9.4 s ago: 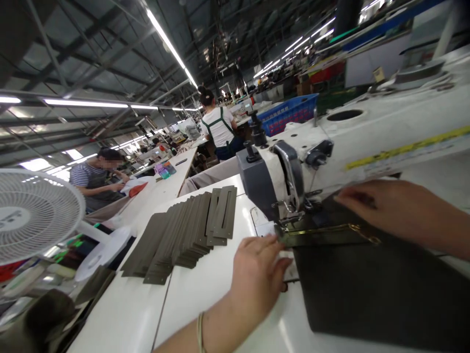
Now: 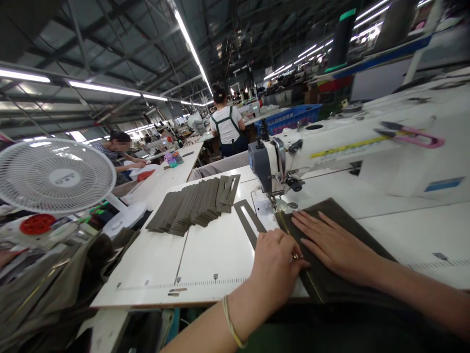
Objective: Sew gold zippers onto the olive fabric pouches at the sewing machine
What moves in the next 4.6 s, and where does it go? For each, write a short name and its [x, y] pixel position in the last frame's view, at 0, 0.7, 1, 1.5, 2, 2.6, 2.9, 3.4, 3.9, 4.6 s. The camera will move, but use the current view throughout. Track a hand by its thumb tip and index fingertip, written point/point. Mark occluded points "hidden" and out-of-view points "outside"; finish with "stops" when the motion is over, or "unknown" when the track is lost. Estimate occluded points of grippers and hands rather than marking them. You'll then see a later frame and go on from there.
olive fabric pouch with gold zipper: [334, 250] [324, 245] [324, 240] [330, 248] [323, 232] [327, 227] [325, 228] [327, 238] [325, 238] [319, 221]
slotted olive zipper facing strip: [250, 223] [280, 265] [277, 263] [296, 255] [286, 250] [273, 245] [270, 245] [281, 250] [291, 253] [295, 240]
left hand: [314, 274]/[303, 264] [267, 270]/[271, 255] [265, 254]/[269, 247] [274, 227]/[281, 222] [276, 226]/[282, 222] [267, 224]/[276, 220] [264, 226]/[275, 220] [265, 228]/[280, 221] [275, 234]/[284, 227] [277, 219]/[282, 213]
right hand: [304, 241]/[291, 222] [301, 238]/[284, 219] [297, 233]/[281, 214] [301, 239]/[283, 218] [300, 235]/[282, 213] [293, 230]/[281, 213] [293, 232]/[280, 213] [292, 242]/[281, 217] [300, 240]/[282, 217] [300, 229]/[282, 210]

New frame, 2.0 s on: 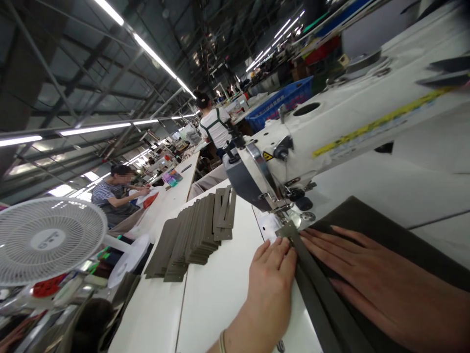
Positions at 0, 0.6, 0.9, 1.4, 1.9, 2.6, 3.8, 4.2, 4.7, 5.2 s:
olive fabric pouch with gold zipper: [371, 275] [372, 257] [369, 256] [378, 273] [377, 286] [356, 245] [363, 252] [364, 252] [372, 247] [376, 252]
slotted olive zipper facing strip: [316, 289] [297, 282] [293, 281] [311, 286] [325, 293] [324, 266] [324, 275] [323, 272] [318, 258] [314, 249]
left hand: [292, 261]/[299, 250] [279, 258]/[291, 248] [276, 259]/[289, 248] [277, 265]/[297, 250] [293, 272]/[304, 258] [291, 245]/[296, 235] [294, 243]/[297, 236] [292, 242]/[298, 237] [287, 239]/[290, 236] [305, 265]/[307, 253]
right hand: [330, 275]/[295, 247] [319, 271]/[294, 242] [318, 275]/[292, 241] [322, 285]/[295, 247] [333, 282]/[296, 254] [328, 254]/[295, 233] [327, 251]/[292, 226] [322, 248]/[289, 223] [337, 286]/[299, 262] [359, 320]/[316, 310]

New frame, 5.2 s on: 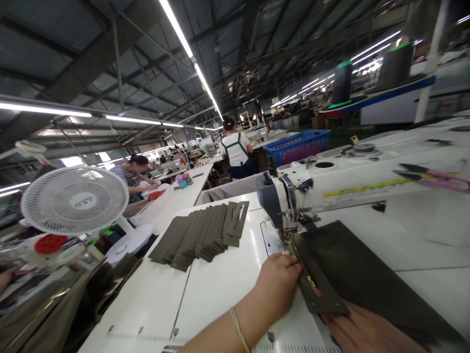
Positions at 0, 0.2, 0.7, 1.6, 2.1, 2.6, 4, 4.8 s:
olive fabric pouch with gold zipper: [360, 279] [358, 278] [346, 259] [336, 244] [333, 246] [335, 246] [328, 234] [327, 232]
slotted olive zipper facing strip: [310, 272] [308, 269] [306, 258] [298, 247] [300, 251] [303, 249] [297, 242] [294, 239]
left hand: [301, 281]/[303, 272] [302, 278]/[301, 271] [299, 266]/[297, 259] [291, 258]/[295, 260] [290, 265]/[298, 258] [290, 264]/[300, 255] [290, 256]/[295, 255] [288, 252]/[290, 253]
right hand: [339, 327]/[305, 314] [339, 328]/[304, 311] [331, 296]/[307, 295] [303, 254]/[298, 253] [306, 241]/[305, 249] [306, 236]/[304, 243] [312, 251]/[303, 260] [308, 246]/[303, 257]

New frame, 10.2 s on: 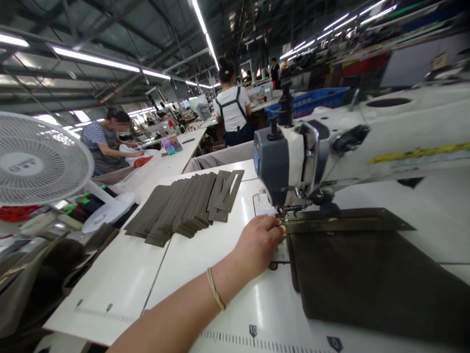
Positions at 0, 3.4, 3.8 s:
olive fabric pouch with gold zipper: [363, 270] [369, 267] [358, 260]
slotted olive zipper facing strip: [345, 221] [330, 219] [327, 218]
left hand: [287, 234]/[288, 234] outside/[452, 263] outside

